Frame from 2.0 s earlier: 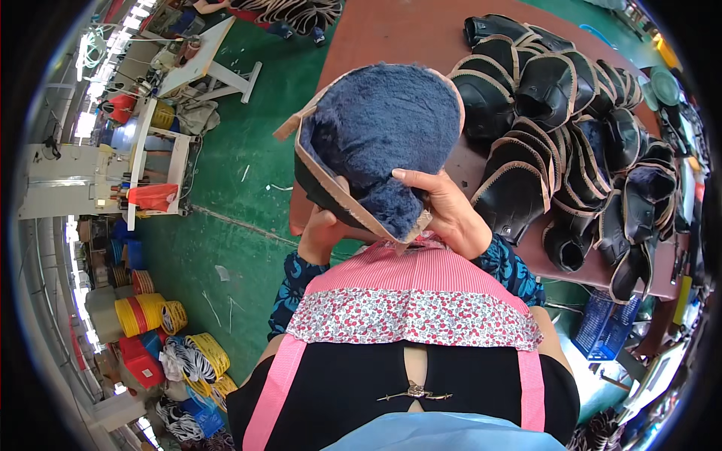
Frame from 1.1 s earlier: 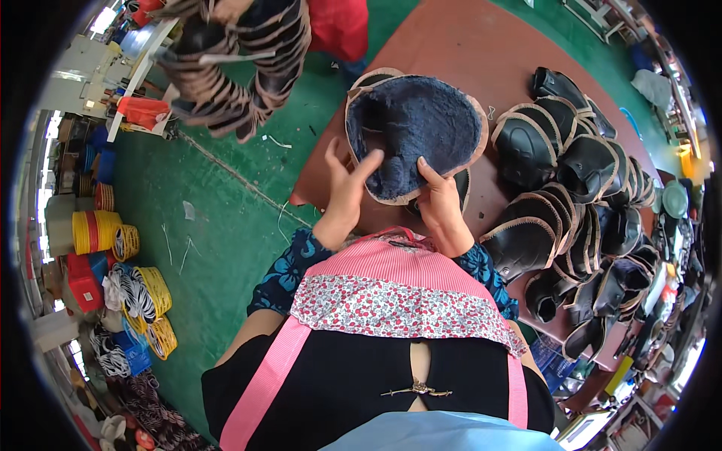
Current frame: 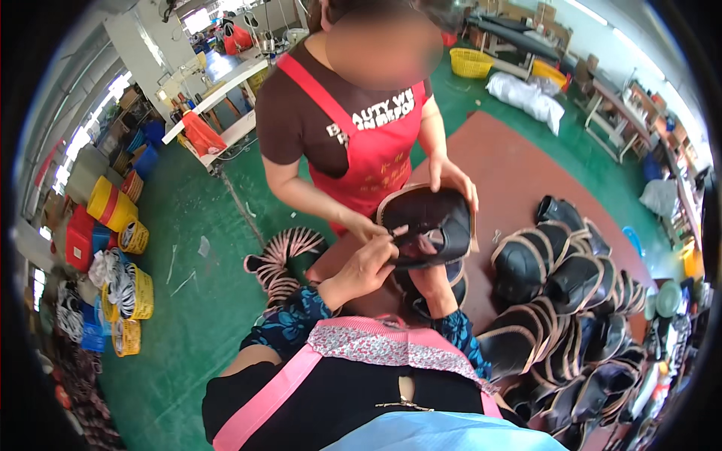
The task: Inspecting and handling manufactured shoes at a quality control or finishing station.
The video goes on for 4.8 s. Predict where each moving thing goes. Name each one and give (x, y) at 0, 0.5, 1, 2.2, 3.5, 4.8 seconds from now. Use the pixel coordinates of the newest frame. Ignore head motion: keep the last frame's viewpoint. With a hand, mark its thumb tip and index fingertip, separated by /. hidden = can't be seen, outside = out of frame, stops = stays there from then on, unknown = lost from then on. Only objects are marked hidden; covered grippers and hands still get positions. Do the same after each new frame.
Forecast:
black fur-lined shoe upper: (426, 225) (437, 221) (452, 228) (451, 202) stops
black fur-lined shoe upper: (449, 274) (449, 274) (449, 274) (449, 274) (451, 221) (500, 243)
black fur-lined shoe upper: (388, 219) (388, 219) (388, 219) hidden (404, 243) (394, 258)
left hand: (393, 266)/(394, 255) (398, 239)/(406, 240) (434, 206)/(446, 203) (410, 252)/(410, 219) (400, 268)/(401, 253) (450, 288)/(457, 286)
right hand: (422, 239)/(409, 231) (468, 248)/(460, 238) (468, 264)/(469, 248) (455, 296)/(450, 296) (454, 243)/(450, 238) (460, 274)/(462, 271)

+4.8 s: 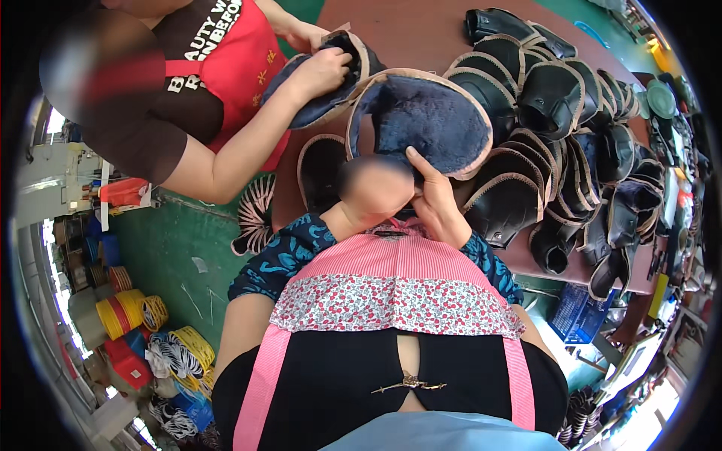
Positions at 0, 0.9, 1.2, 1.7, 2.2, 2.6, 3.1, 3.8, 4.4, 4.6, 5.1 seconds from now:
black fur-lined shoe upper: (420, 126) (432, 135) (430, 139) (443, 161) (447, 166) (431, 168) (409, 163) (423, 175) stops
left hand: (402, 185)/(408, 180) (410, 179)/(369, 133) (407, 184)/(357, 138) (406, 212)/(383, 162) (404, 210)/(377, 166) (401, 208)/(369, 162) (380, 199)/(360, 179) (397, 210)/(383, 182) (395, 204)/(384, 181) (394, 203)/(380, 180) (396, 202)/(382, 174)
right hand: (407, 157)/(408, 150) (426, 153)/(436, 138) (420, 165)/(427, 149) (438, 182)/(450, 165) (444, 187)/(454, 171) (445, 179)/(438, 170) (414, 196)/(415, 175) (427, 198)/(426, 185) (432, 194)/(436, 179) stops

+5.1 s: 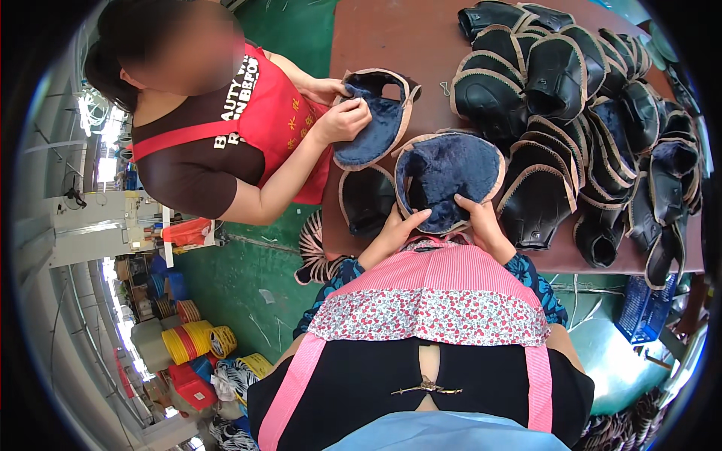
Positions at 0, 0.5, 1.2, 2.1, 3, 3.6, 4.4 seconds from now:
left hand: (425, 212)/(412, 189) (426, 212)/(415, 188) (424, 211)/(418, 190) (425, 210)/(420, 195) (426, 207)/(418, 188) (429, 207)/(415, 190) (392, 187)/(417, 193)

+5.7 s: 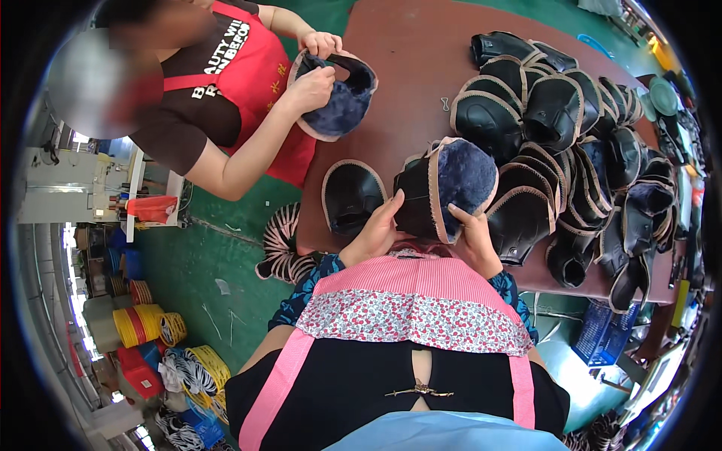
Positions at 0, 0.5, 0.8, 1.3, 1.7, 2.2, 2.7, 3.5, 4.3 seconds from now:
black fur-lined shoe upper: (447, 189) (445, 189) (445, 188) (446, 186) (447, 182) (433, 110) (407, 119) (351, 83) (351, 83)
black fur-lined shoe upper: hidden hidden hidden hidden hidden (461, 166) (460, 164) (467, 188) (455, 216)
left hand: (399, 190)/(422, 191) (398, 187)/(422, 192) (399, 184)/(421, 189) (402, 180)/(422, 186) (399, 178)/(420, 183) (412, 123)/(410, 118) (408, 146)/(404, 138) (427, 227)/(446, 188) (410, 209)/(424, 198)
right hand: (451, 206)/(452, 193) (449, 207)/(448, 198) (450, 206)/(449, 198) (453, 203)/(453, 194) (453, 202)/(452, 193) (453, 220)/(458, 214) (447, 186)/(452, 179) (519, 190)/(505, 171) (489, 209)/(486, 200)

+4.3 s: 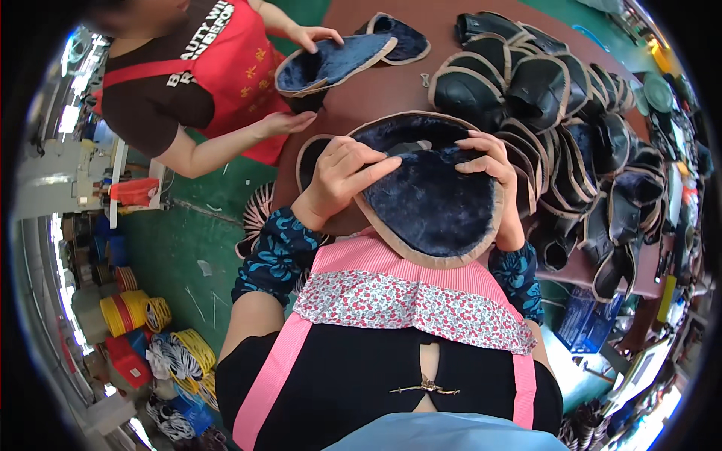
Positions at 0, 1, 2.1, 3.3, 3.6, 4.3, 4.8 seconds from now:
black fur-lined shoe upper: (426, 187) (356, 138) (395, 143) (401, 172) stops
left hand: (377, 178)/(391, 167) (309, 160)/(321, 144) (365, 168)/(368, 164) (390, 205)/(389, 198) (396, 209)/(390, 198) (396, 208)/(390, 193) (388, 195)/(387, 190)
right hand: (461, 180)/(459, 171) (407, 137)/(416, 115) (421, 170)/(440, 151) (405, 199)/(410, 198) (404, 200)/(406, 197) (411, 186)/(412, 186) (400, 199)/(402, 181)

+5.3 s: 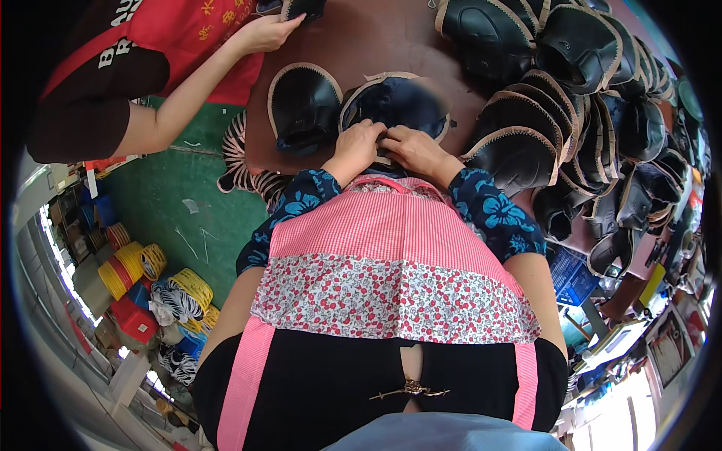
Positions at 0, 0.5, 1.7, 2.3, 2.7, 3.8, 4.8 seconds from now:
black fur-lined shoe upper: (395, 113) (394, 115) (391, 124) (392, 125) (390, 125) (375, 133) (308, 94)
left hand: (375, 139)/(383, 131) (389, 134)/(383, 128) (366, 136)/(368, 124) (370, 154)/(371, 150) (361, 168)/(376, 155) (348, 149)/(354, 126) (331, 130)/(309, 115)
right hand: (391, 155)/(383, 146) (402, 125)/(403, 122) (386, 162)/(381, 150) (388, 166)/(380, 158) (417, 152)/(408, 149) (418, 125)/(409, 112) (428, 161)/(432, 138)

